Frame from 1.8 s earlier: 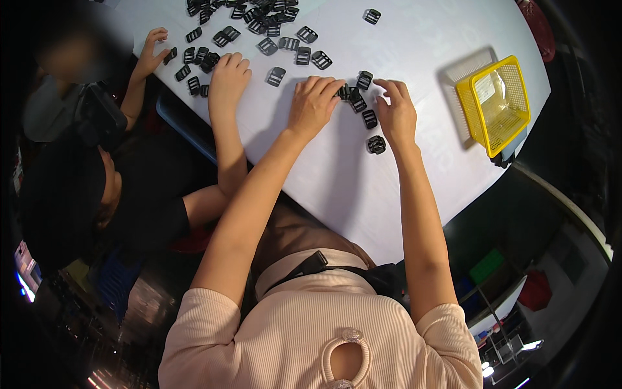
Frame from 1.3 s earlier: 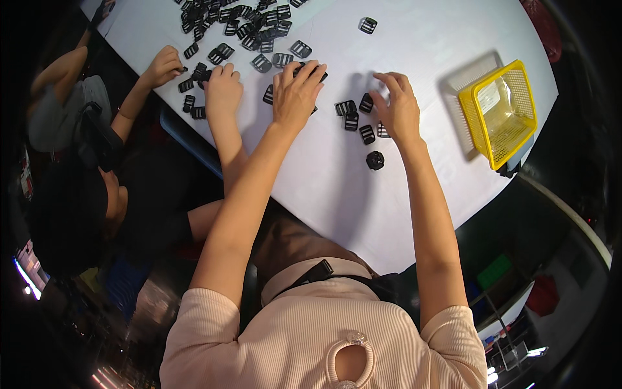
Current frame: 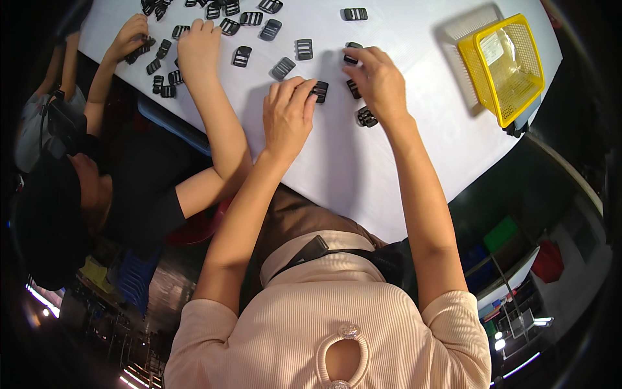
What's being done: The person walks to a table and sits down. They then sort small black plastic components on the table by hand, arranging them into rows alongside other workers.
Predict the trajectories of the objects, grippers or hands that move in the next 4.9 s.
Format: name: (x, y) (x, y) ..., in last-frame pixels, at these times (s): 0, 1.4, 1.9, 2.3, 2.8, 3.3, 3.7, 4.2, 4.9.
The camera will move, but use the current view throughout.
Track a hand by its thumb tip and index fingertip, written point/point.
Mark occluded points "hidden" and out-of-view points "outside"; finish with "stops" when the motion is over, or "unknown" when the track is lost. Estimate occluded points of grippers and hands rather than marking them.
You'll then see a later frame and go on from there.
black plastic buckle: hidden (317, 94) (317, 94) (317, 94) (338, 120) (318, 120) (306, 116) stops
black plastic buckle: hidden (374, 118) (345, 115) (345, 115) (345, 115) (345, 115) (345, 115) (345, 115) hidden
black plastic buckle: (352, 53) (371, 76) (371, 76) (371, 76) (371, 76) (371, 76) (371, 76) (371, 76) hidden
black plastic buckle: (319, 91) (346, 84) (346, 84) (346, 84) (346, 84) (346, 84) (346, 84) (346, 84) hidden
left hand: (315, 99)/(316, 83) (350, 117)/(354, 107) (299, 111)/(298, 89) (312, 110)/(310, 83) (342, 141)/(341, 104) (324, 137)/(320, 107) (306, 129)/(296, 98) (321, 131)/(294, 69) (309, 62)/(296, 34)
right hand: (352, 71)/(351, 57) (382, 125)/(375, 108) (374, 111)/(379, 111) (377, 107)/(386, 105) (353, 123)/(344, 140) (365, 127)/(361, 127) (380, 118)/(384, 103) (370, 122)/(388, 84) (328, 37)/(334, 8)

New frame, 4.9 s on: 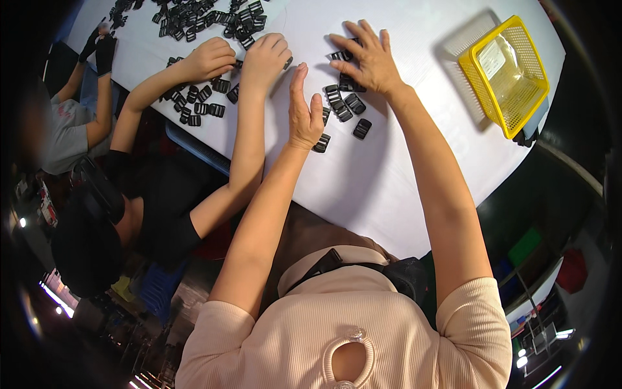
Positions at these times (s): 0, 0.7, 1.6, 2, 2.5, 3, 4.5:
handful of black buckles: (345, 86) (348, 132) (349, 132) (358, 103) outside hidden hidden
left hand: (318, 93)/(304, 67) (289, 129)/(293, 115) (306, 139)/(305, 120) (304, 135)/(306, 118) (294, 129)/(295, 113) (298, 132)/(300, 122) (300, 131)/(304, 124)
right hand: (334, 67)/(336, 38) (324, 154)/(317, 127) (332, 142)/(333, 132) (346, 106)/(348, 93) outside outside outside

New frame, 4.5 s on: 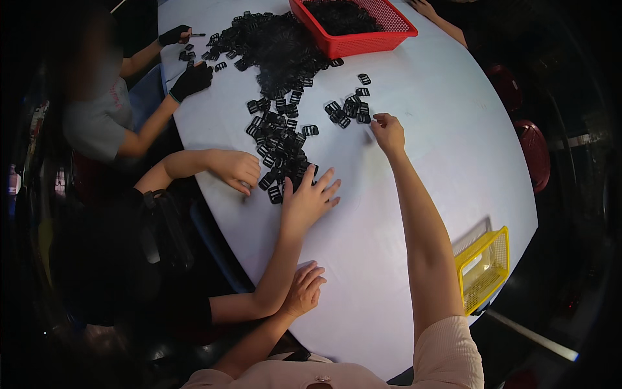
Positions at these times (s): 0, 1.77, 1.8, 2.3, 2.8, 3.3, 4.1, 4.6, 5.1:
black plastic buckle: hidden (388, 273) (391, 278) (381, 285) (372, 290) (382, 292) (384, 290) (373, 307) (373, 307)
left hand: (317, 285)/(323, 282) (312, 271)/(320, 266) (312, 271)/(320, 265) (348, 278)/(351, 270) (344, 276)/(347, 266) (346, 291)/(351, 281) (363, 267)/(369, 260) (370, 259)/(371, 248) (344, 260)/(346, 249)
right hand: (371, 122)/(374, 115) (381, 280)/(377, 273) (384, 283)/(380, 276) (363, 275)/(366, 269) (368, 297)/(373, 290) (378, 295)/(383, 288) (382, 296)/(387, 291) (385, 295)/(389, 288) (367, 257)/(369, 248)

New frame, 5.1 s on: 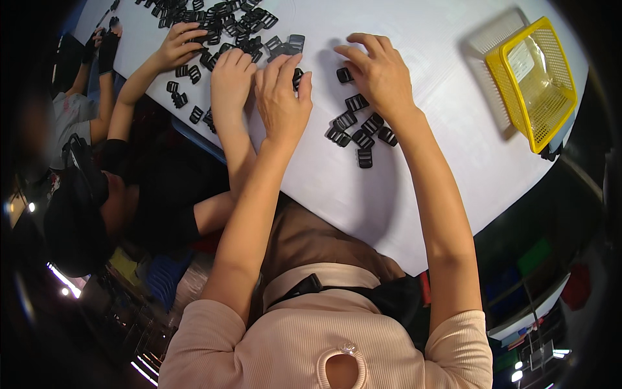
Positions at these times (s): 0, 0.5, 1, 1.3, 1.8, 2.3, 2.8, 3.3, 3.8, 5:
black plastic buckle: (388, 136) (388, 136) (388, 136) (388, 136) (388, 136) (388, 136) (388, 136) (375, 124) (389, 153) (389, 153)
left hand: (313, 77)/(306, 61) (298, 79)/(283, 56) (301, 101)/(284, 80) (292, 73)/(271, 54) (315, 65)/(303, 48) (287, 89)/(288, 78) (286, 121)/(282, 102) (333, 144)/(333, 128) (326, 154)/(312, 133) (359, 198)/(357, 196)
right hand: (349, 64)/(340, 48) (353, 42)/(346, 26) (303, 78)/(305, 69) (279, 55)/(287, 43) (325, 31)/(335, 36) (377, 59)/(373, 49) (394, 160)/(397, 146) (384, 129)/(383, 120) (417, 130)/(418, 118) (379, 207)/(379, 196)

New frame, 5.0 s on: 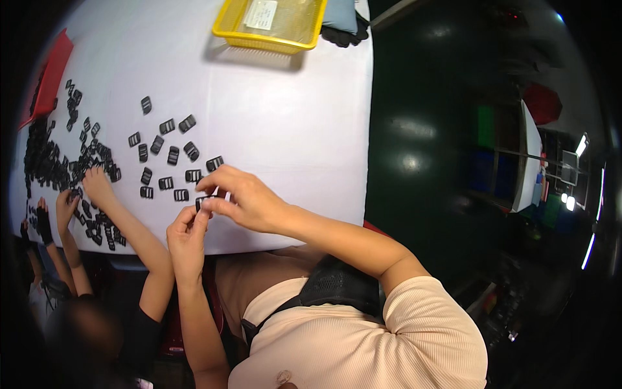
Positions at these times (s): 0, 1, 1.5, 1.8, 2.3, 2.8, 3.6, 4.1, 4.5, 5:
black plastic buckle: (205, 204) hidden hidden (241, 235) (249, 226) (236, 219) (250, 146) (240, 153) hidden hidden
handful of black buckles: hidden hidden hidden hidden (175, 162) (175, 162) (175, 162) (175, 162) (153, 136) (149, 115)
left hand: (207, 208)/(210, 209) (219, 226)/(230, 243) (215, 223)/(223, 238) (230, 230)/(238, 246) (233, 227)/(245, 237) (221, 222)/(237, 233) (201, 214)/(188, 204) (209, 196)/(151, 196) (174, 138)/(135, 133) (149, 112)/(144, 97)
right hand: (210, 201)/(206, 194) (212, 186)/(200, 175) (213, 184)/(196, 172) (214, 172)/(197, 158) (232, 159)/(220, 150) (237, 227)/(234, 216) (243, 139)/(252, 141) (238, 195)/(226, 143) (172, 157)/(158, 106) (154, 122)/(149, 94)

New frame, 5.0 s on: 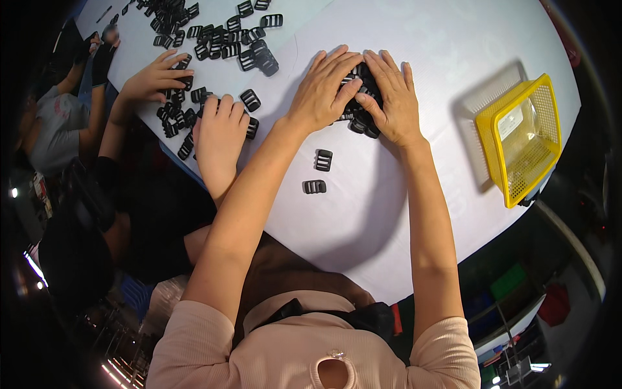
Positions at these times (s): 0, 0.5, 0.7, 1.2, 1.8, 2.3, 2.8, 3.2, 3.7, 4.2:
handful of black buckles: (361, 97) (336, 156) (349, 156) (326, 161) (375, 153) (325, 103) hidden hidden hidden hidden
black plastic buckle: hidden hidden hidden hidden (296, 168) (296, 168) (296, 168) (296, 168) (304, 173) (320, 133)
black plastic buckle: hidden hidden hidden hidden (312, 197) (312, 197) (312, 197) (312, 197) (303, 181) (317, 142)
left hand: (355, 84)/(360, 58) (325, 162)/(301, 136) (339, 145)/(339, 121) (320, 138)/(336, 126) (363, 133)/(374, 115) (312, 87)/(336, 76) unknown
right hand: (352, 100)/(367, 60) (347, 157)/(363, 127) (349, 156)/(373, 131) (342, 135)/(341, 117) (399, 132)/(385, 111) (314, 100)/(324, 84) (361, 48)/(369, 26) (347, 190)/(355, 154) (315, 170)/(307, 152) (344, 159)/(352, 124)

